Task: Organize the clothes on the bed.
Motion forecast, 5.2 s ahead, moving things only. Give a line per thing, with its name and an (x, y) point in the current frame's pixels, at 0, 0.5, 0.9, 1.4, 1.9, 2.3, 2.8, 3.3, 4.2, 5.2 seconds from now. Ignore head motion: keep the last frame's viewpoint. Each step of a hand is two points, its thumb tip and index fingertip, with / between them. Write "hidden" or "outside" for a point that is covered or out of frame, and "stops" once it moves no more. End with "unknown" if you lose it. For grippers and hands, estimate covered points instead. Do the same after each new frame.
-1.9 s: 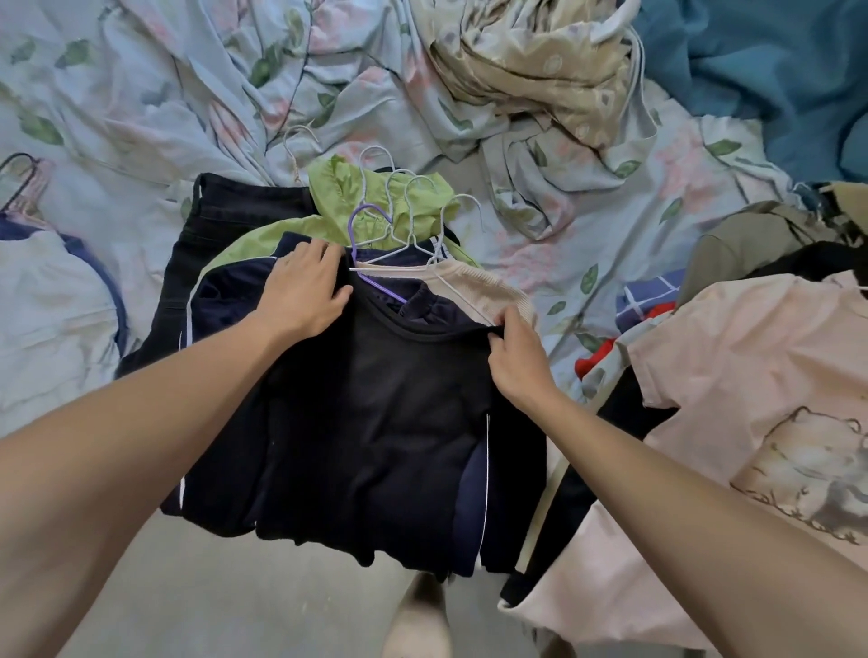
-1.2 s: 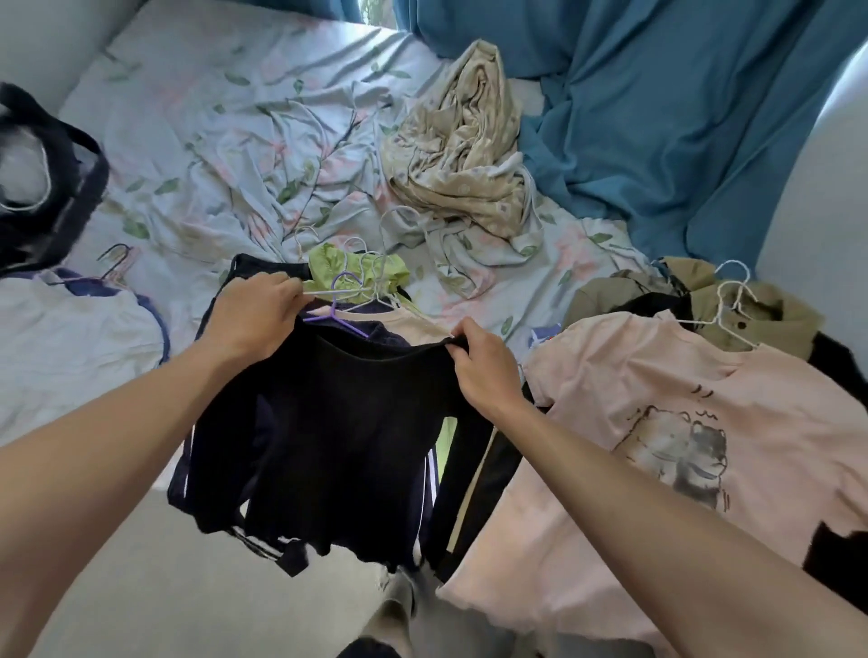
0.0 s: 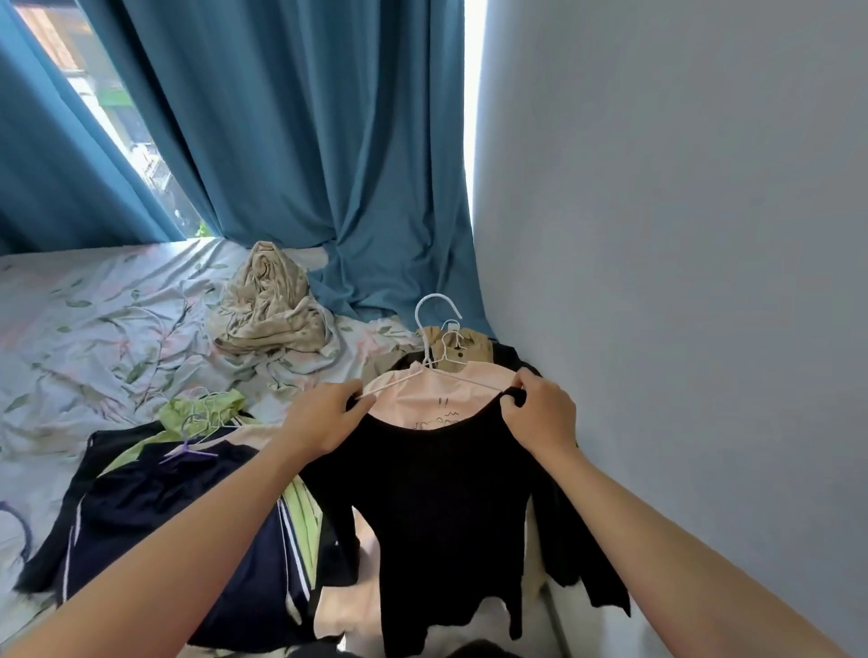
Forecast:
black long-sleeve top on hanger: (448, 516) (439, 492) (447, 486) (462, 450) stops
navy pants on purple hanger: (163, 522) (163, 522) (163, 522) (163, 522) (163, 522) (163, 522) (177, 526) (179, 528) (136, 569) outside
left hand: (371, 394)/(349, 411) (374, 406)/(370, 404) (387, 401)/(387, 397) (258, 464)/(253, 448) (144, 499)/(134, 480) (152, 494)/(144, 475) (154, 489)/(151, 471) (155, 498)/(147, 472) (81, 495)/(51, 508) outside
right hand: (507, 394)/(514, 397) (482, 399)/(489, 395) (455, 406)/(464, 393) (325, 442)/(334, 427) (225, 467)/(234, 443) (221, 465)/(239, 452) (221, 471)/(229, 464) (220, 476)/(226, 461) (180, 514)/(186, 487) outside

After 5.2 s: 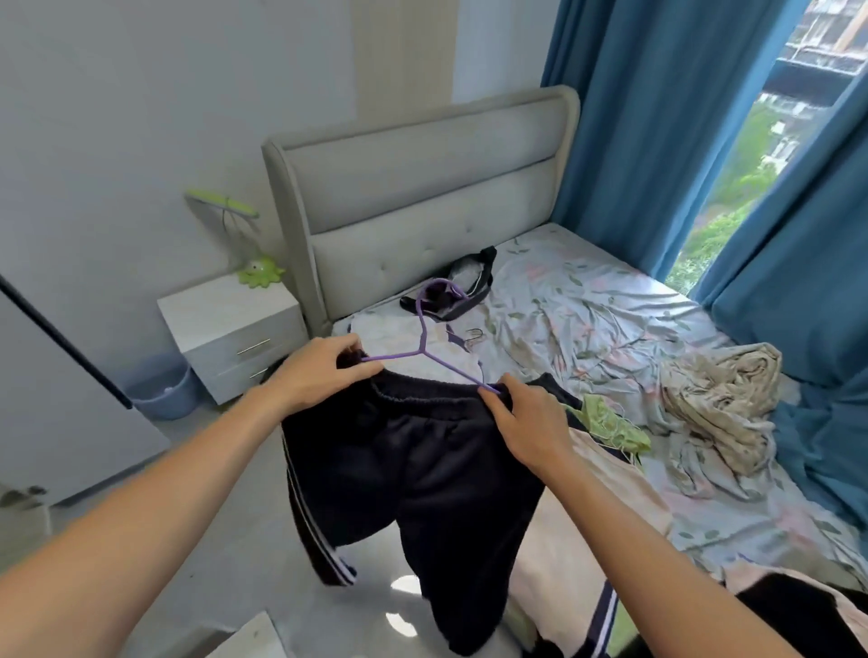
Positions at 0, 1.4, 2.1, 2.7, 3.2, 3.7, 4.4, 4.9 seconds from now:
navy pants on purple hanger: (414, 482) (389, 276) (409, 259) (429, 342) (445, 351) stops
beige long-sleeve top on hanger: (576, 536) (576, 536) (576, 536) (576, 536) (576, 536) (576, 536) (562, 517) (567, 495)
left hand: (382, 364)/(355, 368) (385, 236)/(376, 236) (430, 212)/(423, 211) (447, 303)/(447, 300) (457, 333)/(467, 330) (539, 411)/(546, 408) (568, 435)/(564, 432) (571, 413)/(566, 409)
right hand: (484, 387)/(507, 406) (436, 265)/(440, 279) (466, 254)/(470, 253) (480, 340)/(485, 341) (480, 371)/(496, 367) (572, 458)/(590, 453) (645, 492)/(651, 491) (649, 484)/(654, 488)

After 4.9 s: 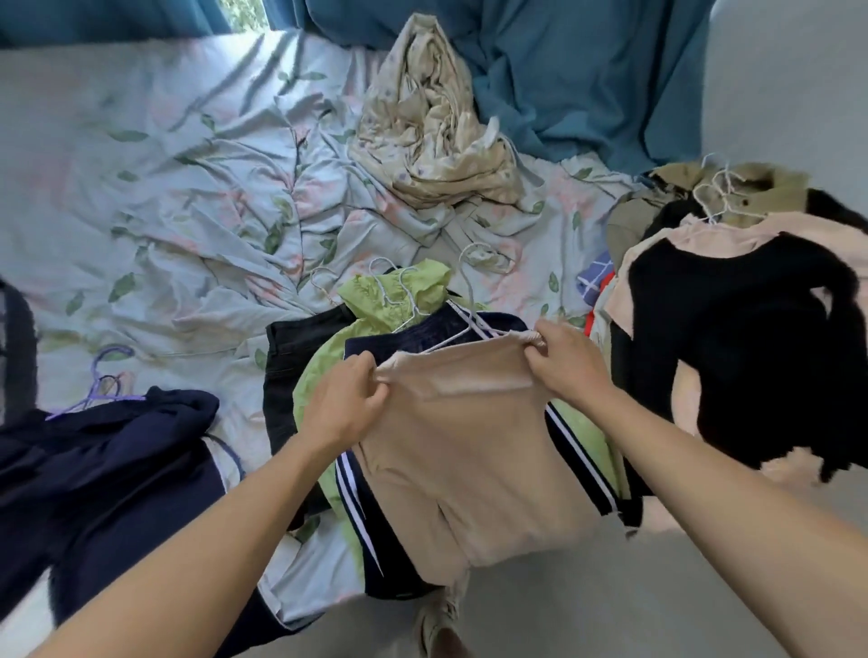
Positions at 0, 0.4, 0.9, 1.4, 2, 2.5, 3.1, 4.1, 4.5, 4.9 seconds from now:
beige long-sleeve top on hanger: (475, 454) outside outside outside outside outside (729, 364) (701, 317) stops
shiny navy striped pants on white hanger: (373, 522) (373, 522) (373, 522) (373, 522) (373, 522) (373, 522) (373, 522) (373, 522) (373, 522) (452, 442)
left hand: (375, 380)/(363, 386) outside unknown
right hand: (532, 349)/(545, 350) outside unknown

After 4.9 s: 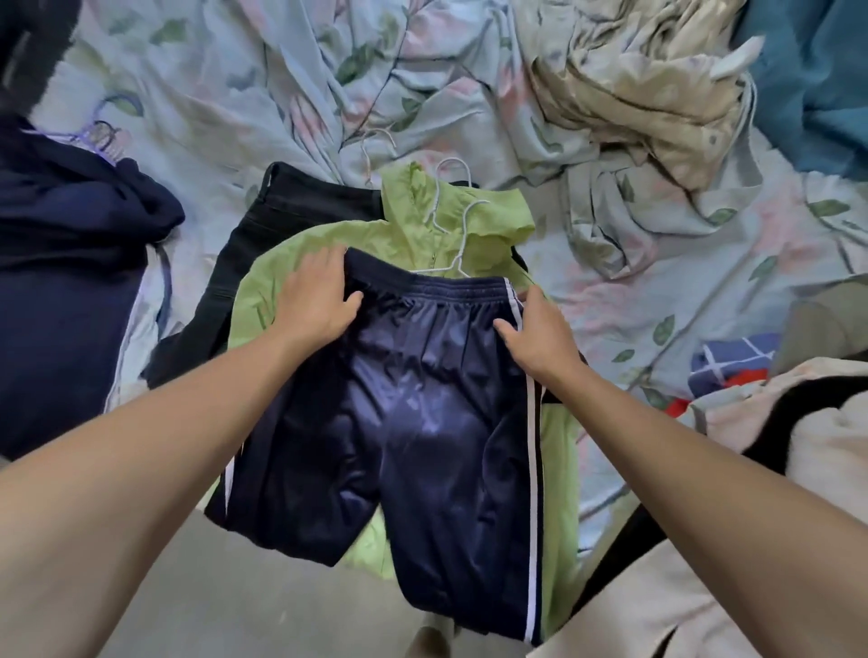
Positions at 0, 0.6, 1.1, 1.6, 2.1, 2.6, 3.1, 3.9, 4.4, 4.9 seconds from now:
shiny navy striped pants on white hanger: (400, 427) (418, 481) outside outside outside outside outside (84, 305) (61, 280) (61, 280)
left hand: (361, 294)/(343, 255) (377, 374)/(350, 376) outside unknown
right hand: (497, 321)/(518, 306) (496, 377)/(516, 379) (606, 636)/(647, 633) unknown

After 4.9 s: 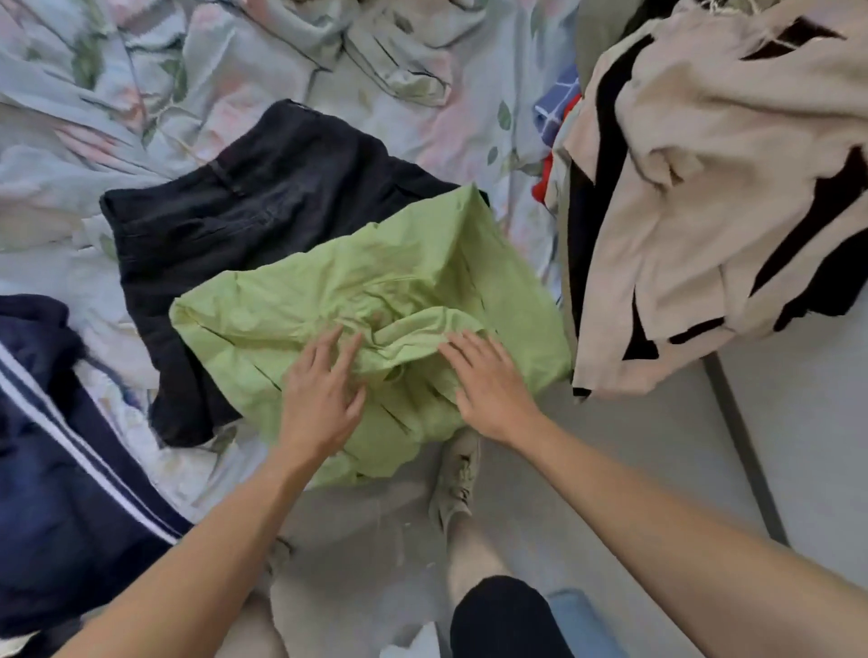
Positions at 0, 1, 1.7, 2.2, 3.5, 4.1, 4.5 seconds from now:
lime green hooded jacket on hanger: (380, 339) (379, 343) (390, 368) (394, 399) hidden hidden hidden
left hand: (368, 384)/(359, 331) (325, 353)/(326, 321) (313, 364)/(304, 381) (249, 324)/(242, 344) unknown
right hand: (461, 387)/(447, 341) (396, 381)/(407, 374) (460, 347)/(434, 312) (469, 280)/(482, 290) unknown

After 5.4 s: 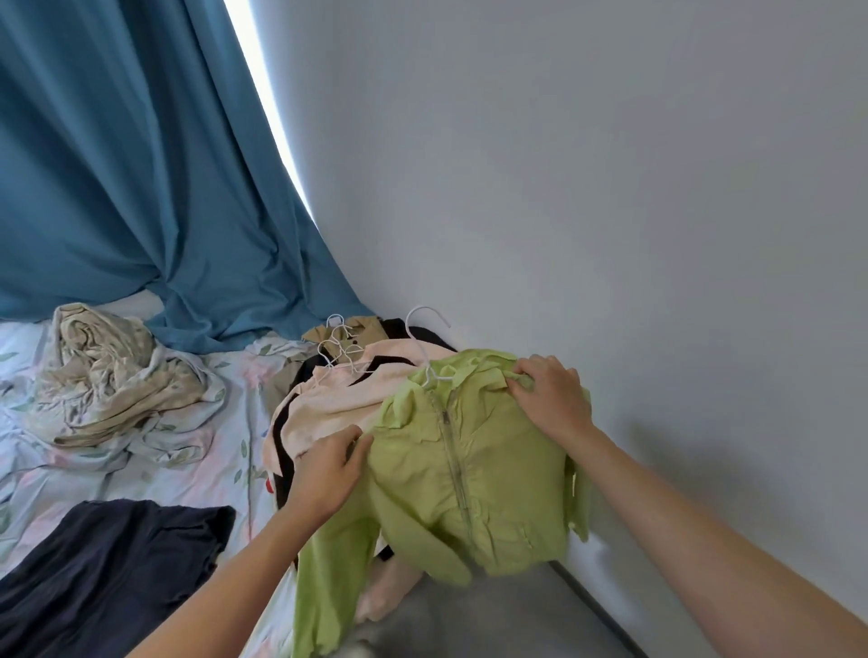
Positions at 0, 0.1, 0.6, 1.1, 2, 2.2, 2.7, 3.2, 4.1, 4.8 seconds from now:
lime green hooded jacket on hanger: (454, 475) (448, 453) (395, 406) (389, 421) (266, 560) stops
black pleated skirt on hanger: (108, 577) (108, 577) (108, 577) (108, 577) (108, 577) (108, 577) (79, 614) (90, 625) (67, 632) outside
left hand: (367, 435)/(356, 460) (361, 416)/(352, 439) (320, 378)/(316, 391) (325, 416)/(318, 405) (180, 588)/(160, 583) (116, 616)/(91, 611) (20, 654)/outside outside outside outside
right hand: (506, 377)/(512, 381) (491, 363)/(497, 367) (409, 333)/(413, 328) (380, 385)/(376, 368) (229, 505)/(215, 486) (179, 533)/(169, 510) (114, 550)/(116, 504) (143, 549)/(138, 524) (107, 544)/(116, 531) (70, 591)/(63, 584)

